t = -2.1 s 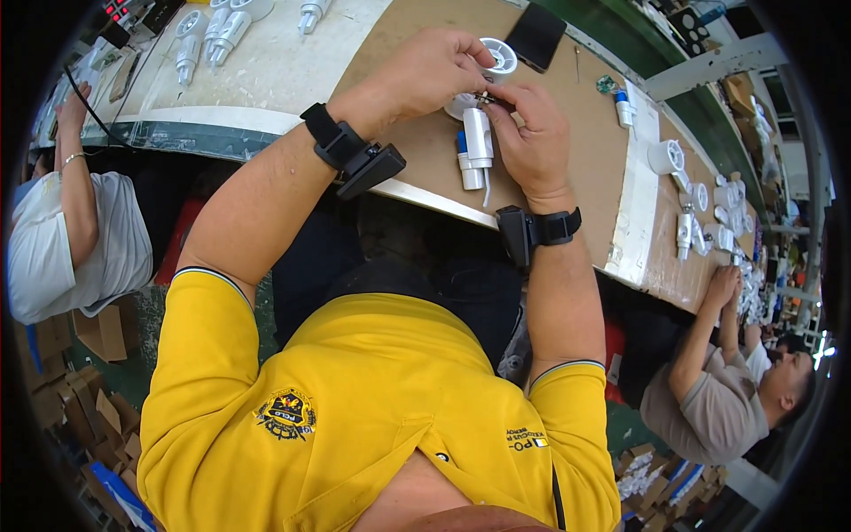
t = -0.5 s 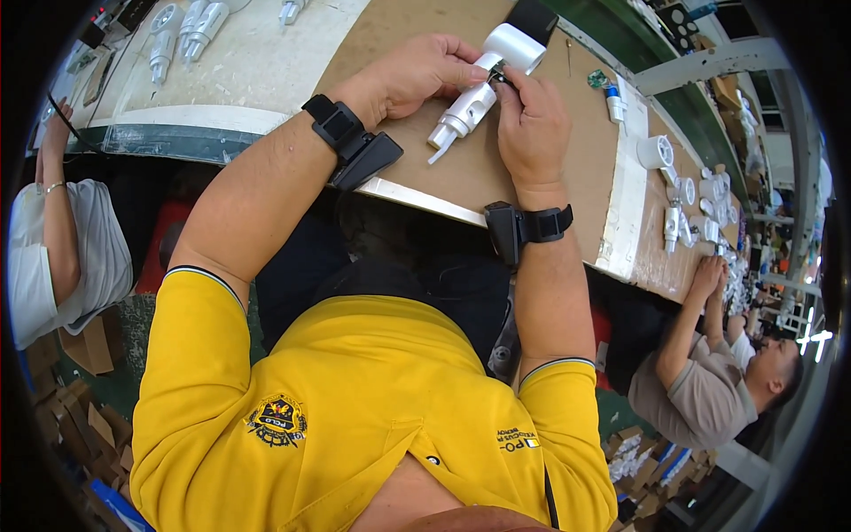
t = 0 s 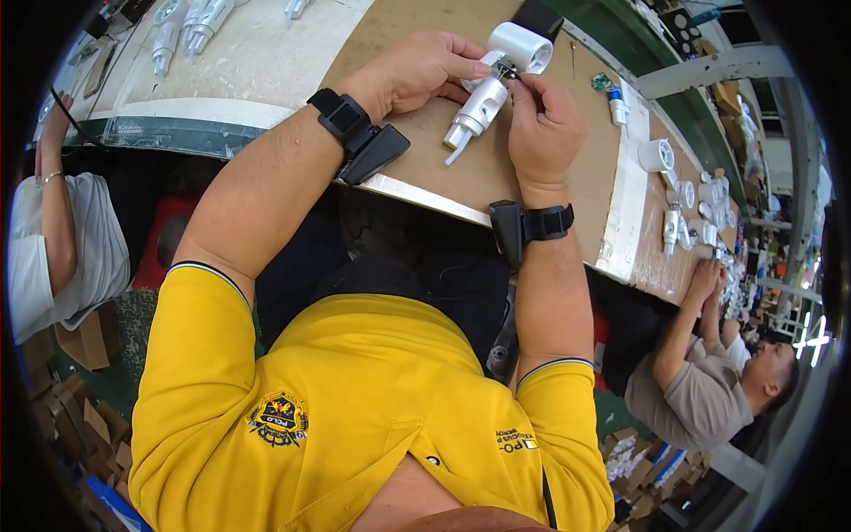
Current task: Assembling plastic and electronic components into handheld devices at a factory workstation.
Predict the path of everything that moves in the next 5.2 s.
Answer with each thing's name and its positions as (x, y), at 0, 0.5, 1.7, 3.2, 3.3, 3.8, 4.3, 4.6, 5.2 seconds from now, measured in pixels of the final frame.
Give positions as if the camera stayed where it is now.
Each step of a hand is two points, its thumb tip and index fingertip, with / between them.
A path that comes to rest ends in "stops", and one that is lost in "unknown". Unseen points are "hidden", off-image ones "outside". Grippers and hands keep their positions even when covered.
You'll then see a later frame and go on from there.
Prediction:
white handheld fan: (495, 84) (493, 83) (491, 83) (540, 83) (542, 83) (535, 80) (522, 80) stops
left hand: (489, 66)/(492, 62) (486, 66)/(493, 62) (483, 67)/(489, 64) (550, 88)/(537, 64) (556, 88)/(539, 62) (540, 77)/(538, 62) (518, 65)/(531, 57) stops
right hand: (518, 82)/(524, 76) (513, 81)/(519, 75) (510, 80)/(514, 73) (565, 88)/(559, 79) (565, 89)/(558, 80) (556, 87)/(556, 82) (527, 81)/(538, 71) stops

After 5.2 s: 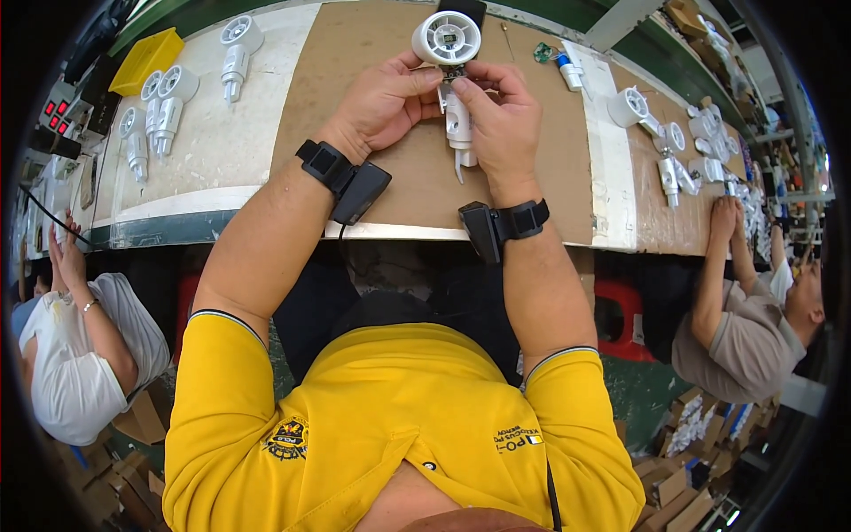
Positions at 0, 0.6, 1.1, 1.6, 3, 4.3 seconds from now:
white handheld fan: (452, 88) (442, 93) (444, 90) (469, 82) (441, 57) (457, 65)
left hand: (437, 69)/(452, 53) (430, 74)/(444, 59) (435, 72)/(445, 57) (469, 79)/(468, 49) (432, 68)/(414, 21) (446, 75)/(426, 21)
right hand: (456, 83)/(464, 70) (452, 87)/(452, 70) (452, 84)/(457, 71) (481, 78)/(478, 66) (448, 106)/(449, 72) (472, 77)/(478, 50)

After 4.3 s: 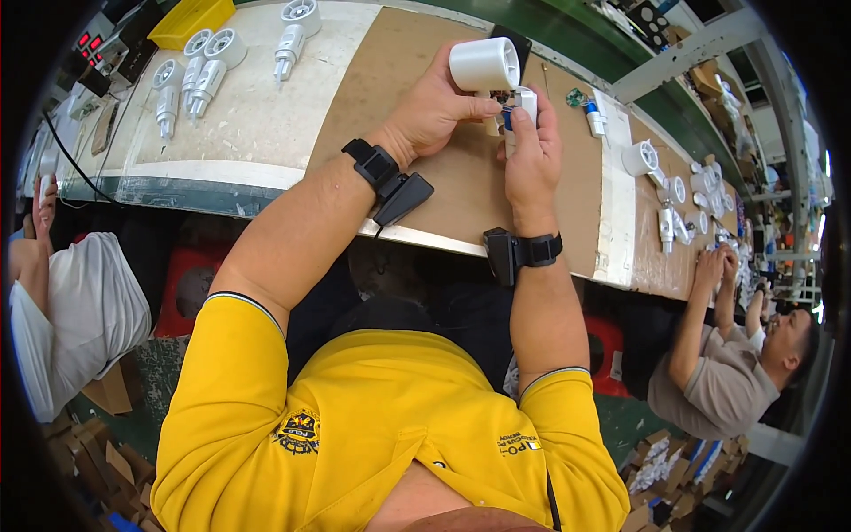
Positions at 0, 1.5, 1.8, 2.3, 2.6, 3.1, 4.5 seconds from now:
white handheld fan: (505, 96) (500, 99) (501, 102) (491, 92) (496, 84) (463, 74) (405, 83)
left hand: (496, 103)/(487, 49) (498, 104)/(483, 58) (503, 111)/(485, 65) (491, 94)/(482, 57) (500, 102)/(506, 82) (486, 96)/(484, 78) (320, 41)/(297, 41)
right hand: (517, 109)/(525, 86) (487, 120)/(520, 87) (484, 119)/(511, 89) (474, 112)/(501, 83) (484, 114)/(513, 92) (496, 112)/(508, 109) (490, 116)/(493, 115)

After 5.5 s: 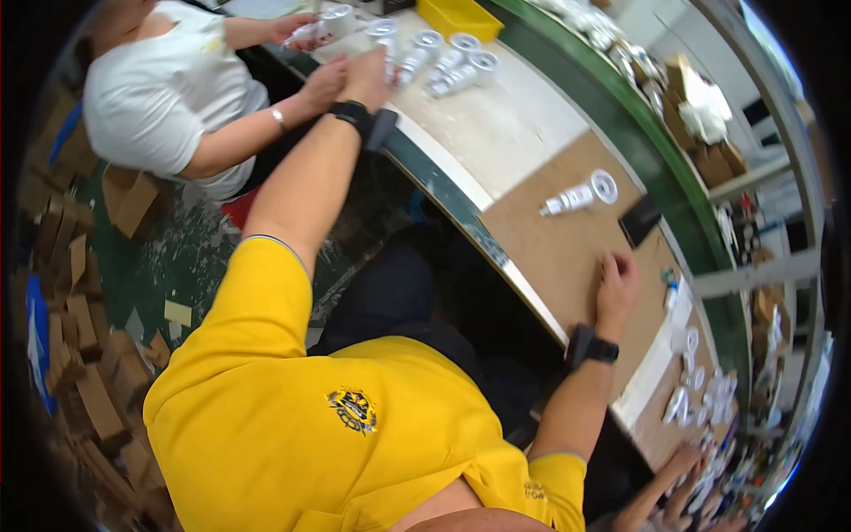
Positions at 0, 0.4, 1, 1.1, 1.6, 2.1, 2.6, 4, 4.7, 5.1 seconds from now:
white handheld fan: (580, 196) (580, 196) (585, 187) (595, 182) (626, 178) (619, 197) stops
left hand: (382, 46)/(387, 49) (378, 54)/(371, 55) (584, 203)/(575, 180) (593, 205)/(585, 183) (627, 198)/(628, 185) (615, 200)/(619, 198) (615, 203)/(620, 200) (616, 190)/(617, 194) stops
right hand: (608, 257)/(611, 255) (606, 251)/(607, 251) (603, 252)/(604, 252) (603, 250)/(605, 249) (635, 198)/(634, 194) (622, 201)/(617, 193) (621, 202)/(616, 196) unknown

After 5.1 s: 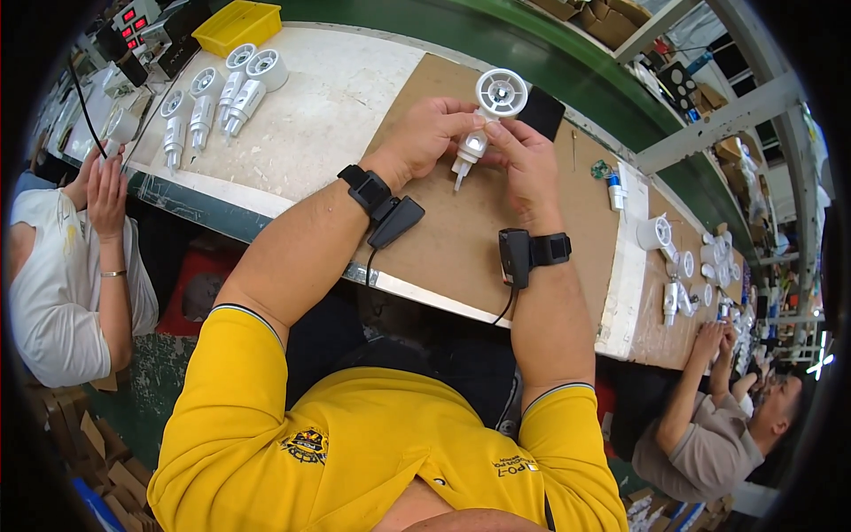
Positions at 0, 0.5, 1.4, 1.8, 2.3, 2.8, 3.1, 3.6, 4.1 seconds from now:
white handheld fan: (484, 122) (485, 122) (488, 124) (488, 123) (471, 114) (267, 108) (262, 126) stops
left hand: (480, 115)/(489, 116) (478, 115)/(488, 114) (483, 118)/(491, 116) (482, 118)/(491, 115) (483, 130)/(486, 120) (266, 121)/(255, 106) (352, 148)/(345, 108) (470, 319)/(510, 266) (484, 303)/(508, 253)
right hand: (492, 126)/(486, 117) (492, 124)/(485, 117) (497, 122)/(488, 119) (496, 123)/(489, 117) (490, 125)/(479, 122) (470, 151)/(474, 142) (596, 198)/(603, 191) (667, 248)/(682, 241) (674, 283)/(686, 276)

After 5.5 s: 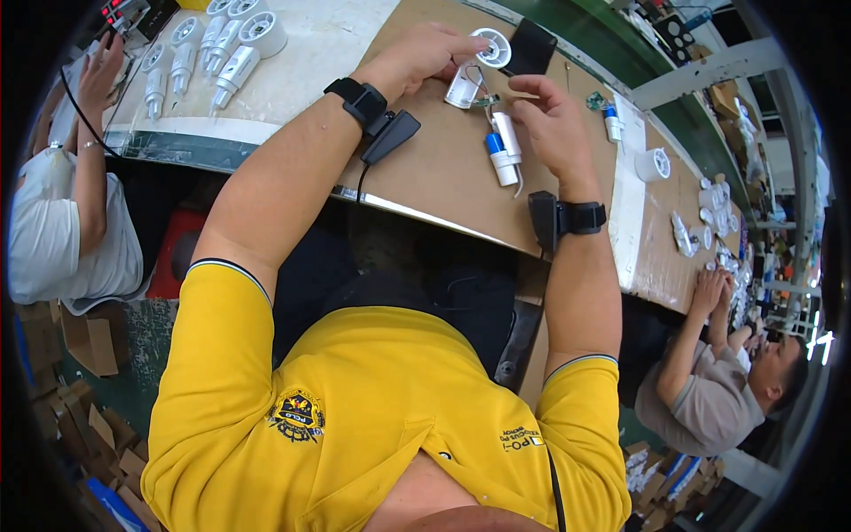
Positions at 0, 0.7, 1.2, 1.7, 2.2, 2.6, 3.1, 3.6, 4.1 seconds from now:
white handheld fan with exposed blue battery: (489, 106) (475, 96) (469, 95) (468, 92) (467, 96) (476, 84) (479, 77) stops
left hand: (487, 43)/(475, 49) (461, 78)/(465, 71) (470, 77)/(471, 75) (461, 75)/(476, 59) (447, 79)/(439, 78) (478, 65)/(479, 68) (484, 69)/(481, 60) stops
right hand: (511, 106)/(507, 89) (489, 107)/(484, 94) (484, 103)/(481, 88) (484, 98)/(480, 80) (488, 96)/(487, 84) (499, 87)/(500, 78) (501, 81)/(503, 70) stops

